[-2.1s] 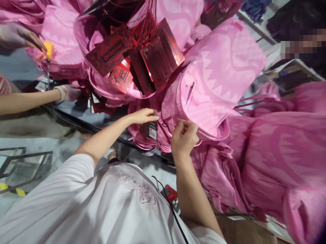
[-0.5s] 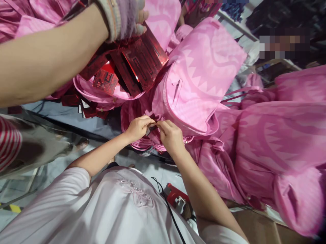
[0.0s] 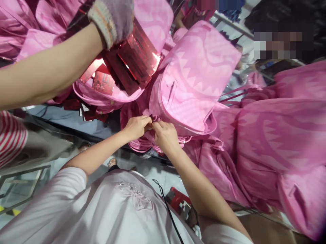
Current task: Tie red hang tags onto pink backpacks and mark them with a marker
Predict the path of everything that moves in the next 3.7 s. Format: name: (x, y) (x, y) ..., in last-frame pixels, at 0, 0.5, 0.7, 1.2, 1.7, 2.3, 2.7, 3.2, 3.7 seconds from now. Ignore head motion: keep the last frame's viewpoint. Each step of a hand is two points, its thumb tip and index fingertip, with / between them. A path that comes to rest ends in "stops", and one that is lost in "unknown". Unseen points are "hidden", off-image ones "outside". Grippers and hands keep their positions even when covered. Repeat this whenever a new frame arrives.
black hang tag with white label: (151, 125) (147, 129) (148, 125) (147, 127) (148, 131) (147, 131) (149, 132) (146, 133) (149, 138)
left hand: (149, 128)/(149, 127) (144, 127)/(148, 130) (144, 126)/(147, 128) (144, 126)/(146, 128) (147, 128)/(148, 127) (146, 128)/(147, 128) (149, 130)/(151, 128) (148, 130)/(149, 128) (149, 153)/(146, 140)
right hand: (156, 129)/(151, 129) (154, 127)/(151, 129) (154, 128)/(151, 126) (152, 128)/(151, 125) (151, 129)/(153, 123) (151, 127)/(151, 124) (153, 129)/(153, 126) (151, 131)/(153, 125) (177, 180)/(174, 171)

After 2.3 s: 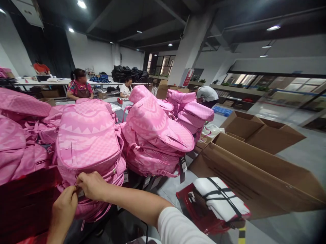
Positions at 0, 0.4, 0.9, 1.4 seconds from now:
black hang tag with white label: (80, 192) (80, 192) (78, 195) (78, 199)
left hand: (74, 191)/(77, 190) (75, 192)/(78, 187) (75, 191)/(77, 188) (88, 212)/(77, 204)
right hand: (78, 186)/(76, 183) (80, 186)/(78, 184) (81, 188)/(78, 183) (123, 206)/(116, 201)

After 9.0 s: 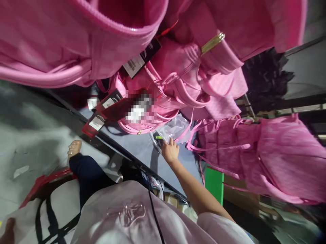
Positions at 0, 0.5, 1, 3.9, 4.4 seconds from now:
pink backpack: hidden hidden hidden (163, 164) (174, 171)
green marker: (160, 138) (160, 138) (174, 151) outside (231, 221)
right hand: (164, 146)/(163, 142) (161, 141)/(157, 135) (170, 147)/(168, 144) (211, 201)/(201, 198) (200, 194)/(189, 191)

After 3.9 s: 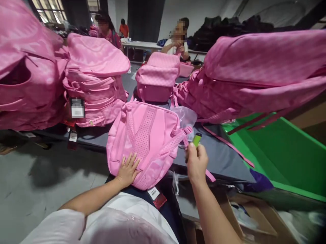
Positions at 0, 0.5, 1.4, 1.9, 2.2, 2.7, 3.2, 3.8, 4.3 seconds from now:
pink backpack: (144, 144) (148, 140) (144, 133) (144, 132) (144, 130) (144, 131) (150, 134) (146, 157) (145, 148)
green marker: (196, 141) (187, 138) (179, 131) (174, 131) (173, 130) (174, 131) (185, 136) (151, 140) (181, 130)
left hand: (140, 171)/(142, 159) (172, 135)/(171, 134) (162, 139)/(160, 138) (162, 139)/(159, 141) (162, 137)/(158, 140) (161, 138)/(159, 140) (164, 134)/(163, 135) (144, 129)/(151, 117) (150, 131)/(163, 119)
right hand: (185, 141)/(183, 147) (181, 145)/(175, 151) (171, 139)/(172, 141) (167, 139)/(168, 142) (167, 139)/(168, 142) (166, 139)/(167, 142) (173, 143)/(176, 135) (152, 145)/(148, 138) (172, 151)/(165, 146)

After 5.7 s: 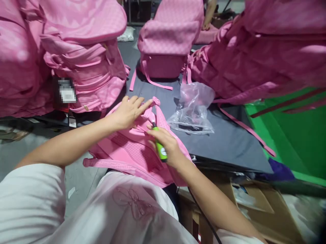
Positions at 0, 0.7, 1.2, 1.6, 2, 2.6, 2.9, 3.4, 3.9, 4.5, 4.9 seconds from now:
pink backpack: (140, 146) (141, 141) (141, 139) (143, 140) (144, 138) (141, 138) (141, 138) (140, 139) (141, 139) (144, 144) (148, 146)
green marker: (160, 144) (154, 138) (226, 194) (151, 131) (156, 138) (152, 132) (152, 131) (151, 130) (146, 129) (142, 128) (141, 133)
left hand: (141, 121)/(153, 100) (144, 120)/(157, 103) (144, 121)/(156, 103) (144, 122)/(153, 102) (144, 121)/(152, 103) (141, 119)/(149, 101) (142, 118)/(148, 102) (142, 118)/(149, 102) (141, 118)/(148, 102) (135, 121)/(144, 101) (126, 119)/(142, 102)
right hand: (155, 141)/(149, 135) (142, 137)/(141, 130) (212, 186)/(201, 186) (142, 130)/(142, 120) (146, 133)/(149, 125) (145, 128)/(143, 125) stops

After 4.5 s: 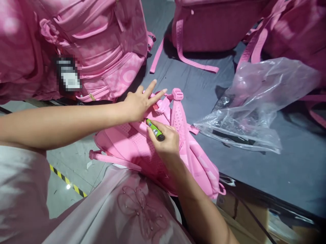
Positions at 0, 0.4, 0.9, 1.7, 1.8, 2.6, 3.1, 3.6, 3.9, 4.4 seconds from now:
pink backpack: (155, 150) (160, 154) (156, 150) (150, 147) (149, 147) (148, 147) (142, 143) (145, 144) (151, 149) (145, 145)
green marker: (155, 130) (153, 137) (145, 136) (137, 128) (134, 127) (135, 127) (129, 123) (253, 153) (266, 160) hidden
clear plastic bag: (255, 105) (255, 105) (255, 105) (255, 105) (255, 105) (255, 105) (255, 105) (255, 105) (255, 105) (251, 112)
black marker: (237, 139) (237, 139) (237, 139) (237, 139) (237, 139) (237, 139) (237, 139) (237, 139) (233, 134) (264, 149)
left hand: (148, 119)/(164, 91) (136, 114)/(160, 93) (129, 112)/(146, 85) (127, 111)/(138, 82) (127, 111)/(139, 83) (127, 112)/(139, 86) (128, 111)/(138, 86) (131, 111)/(140, 86) stops
right hand: (148, 128)/(147, 122) (144, 137)/(142, 132) (139, 133)/(136, 129) (130, 125)/(128, 118) (130, 125)/(128, 118) (130, 125)/(127, 117) (129, 125)/(125, 121) (257, 150)/(252, 146) (230, 133)/(236, 136) (255, 142)/(245, 139)

